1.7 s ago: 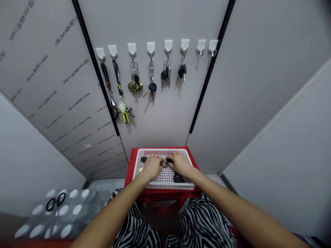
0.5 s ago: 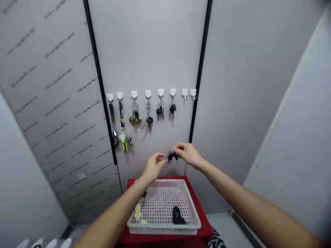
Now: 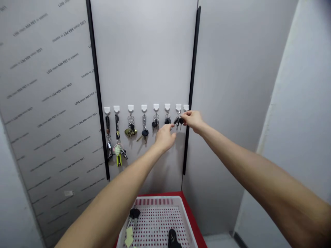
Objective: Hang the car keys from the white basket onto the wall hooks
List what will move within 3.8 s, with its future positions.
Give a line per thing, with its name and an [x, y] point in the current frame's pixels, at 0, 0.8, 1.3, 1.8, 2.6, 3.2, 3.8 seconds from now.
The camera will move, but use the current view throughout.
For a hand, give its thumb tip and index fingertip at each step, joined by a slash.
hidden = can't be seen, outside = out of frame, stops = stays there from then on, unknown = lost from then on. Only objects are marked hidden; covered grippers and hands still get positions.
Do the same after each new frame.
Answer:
black car key fob: [174, 239] [174, 239] [172, 242] [167, 193] [185, 140] [187, 122] [187, 122]
left hand: [175, 134]/[175, 126] [161, 210]/[164, 203] [165, 236]/[168, 237] [167, 200]/[168, 193] [185, 149]/[183, 140] [182, 147]/[181, 140] [153, 142]/[143, 123]
right hand: [181, 117]/[181, 118] [178, 177]/[173, 174] [172, 232]/[169, 237] [170, 186]/[171, 188] [187, 131]/[188, 132] [190, 115]/[190, 115] [166, 142]/[175, 121]

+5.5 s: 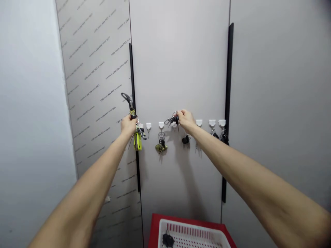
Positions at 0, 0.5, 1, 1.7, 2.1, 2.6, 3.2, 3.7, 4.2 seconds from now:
car fob with braided brown strap: [134, 125] [174, 221] [180, 235] stops
lanyard keys with neon green charm: [136, 129] [171, 213] [170, 237] stops
brass key bunch: [161, 145] [161, 145] [161, 145] [160, 140] [160, 129] [178, 178] hidden hidden hidden
black keys with metal clip: [174, 120] [181, 168] [202, 239] [202, 239] [202, 239] hidden hidden hidden hidden
small black keys on rings: [186, 140] [186, 140] [186, 140] [185, 137] [186, 126] [201, 212] hidden hidden hidden
compact black key bunch: [200, 138] [200, 138] [200, 138] [200, 138] [200, 138] [200, 138] [202, 139] [204, 118] hidden
splayed black key bunch: [214, 136] [214, 136] [214, 136] [214, 136] [214, 136] [214, 136] [213, 138] [213, 116] hidden
left hand: [137, 122]/[138, 118] [172, 200]/[176, 193] [165, 151]/[155, 143] [157, 132]/[159, 132] [160, 119]/[161, 119] [178, 162]/[179, 163] [203, 143]/[200, 141] [200, 116]/[201, 119] [202, 201]/[203, 197]
right hand: [177, 113]/[175, 118] [175, 161]/[180, 165] [187, 144]/[190, 137] [190, 128]/[189, 129] [186, 116]/[185, 116] [199, 198]/[198, 199] [219, 137]/[216, 136] [218, 112]/[215, 113] [222, 168]/[218, 166]

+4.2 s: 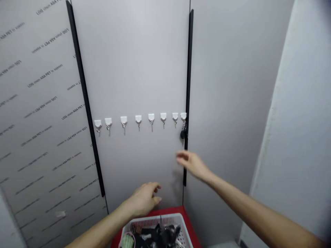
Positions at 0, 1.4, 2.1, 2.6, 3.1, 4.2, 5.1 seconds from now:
lanyard keys with neon green charm: [128, 240] [128, 240] [128, 240] outside [126, 238] [125, 226] [89, 169]
left hand: [158, 196]/[161, 191] [134, 180]/[139, 199] [130, 175]/[135, 197] [122, 236]/[123, 243] [126, 216]/[127, 222] [122, 208]/[123, 206] [88, 138]/[87, 139]
right hand: [178, 160]/[176, 157] [158, 171]/[157, 192] [147, 171]/[146, 193] outside outside/[133, 247] [132, 197]/[134, 196] [87, 147]/[90, 146]

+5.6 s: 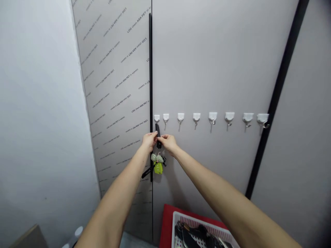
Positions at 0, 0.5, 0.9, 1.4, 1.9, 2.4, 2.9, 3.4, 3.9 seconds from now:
car fob with braided brown strap: hidden [191, 238] [191, 238] [198, 245] [194, 239] [203, 235] [195, 196] [169, 140] [168, 144]
left hand: [159, 131]/[157, 133] [156, 133]/[156, 126] [184, 187]/[186, 178] [193, 246]/[195, 246] [187, 240]/[196, 236] [189, 233]/[199, 228] [193, 182]/[195, 180] [168, 130]/[169, 132] [165, 142]/[164, 137]

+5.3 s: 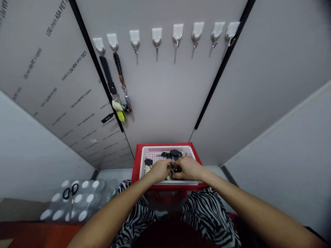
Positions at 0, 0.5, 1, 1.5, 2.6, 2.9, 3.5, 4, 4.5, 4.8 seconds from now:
brass key bunch: [171, 170] [170, 173] [170, 163] [159, 129] [139, 76] stops
small black keys on rings: hidden hidden hidden [167, 156] [167, 156] [170, 157] [165, 159] [160, 148] [160, 88] [157, 64]
left hand: [169, 171]/[174, 167] [165, 173]/[169, 170] [167, 158]/[169, 159] [156, 116]/[157, 119] [140, 107]/[143, 106] [163, 156]/[165, 152] [161, 158]/[162, 157] [162, 141]/[162, 140] [155, 91]/[157, 85] [154, 68]/[156, 57]
right hand: [174, 176]/[176, 171] [171, 177]/[175, 172] [172, 150]/[171, 153] [162, 112]/[162, 116] [159, 101]/[154, 99] [177, 155]/[174, 153] [173, 153]/[168, 152] [162, 143]/[161, 146] [160, 75]/[161, 81] [159, 43]/[159, 50]

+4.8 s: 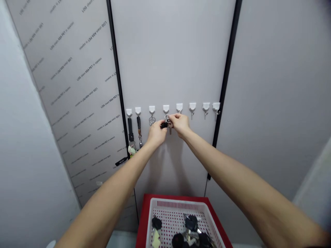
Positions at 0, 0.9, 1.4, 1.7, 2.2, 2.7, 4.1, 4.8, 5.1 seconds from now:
black keys with metal clip: [191, 223] [188, 224] [184, 208] [181, 192] [182, 148] [181, 146] [179, 131] stops
compact black key bunch: hidden hidden hidden hidden hidden hidden [179, 237] [176, 195] [189, 144]
left hand: [165, 129]/[166, 121] [184, 233]/[184, 222] [181, 215]/[179, 203] [183, 199]/[183, 191] [180, 155]/[182, 151] [176, 132]/[177, 130] [172, 243]/[178, 233] [179, 184]/[180, 178] [186, 148]/[187, 142]
right hand: [168, 115]/[169, 118] [194, 228]/[190, 222] [186, 204]/[184, 206] [184, 185]/[183, 188] [185, 139]/[184, 142] [181, 135]/[178, 134] [188, 247]/[184, 242] [182, 187]/[180, 190] [193, 140]/[193, 142]

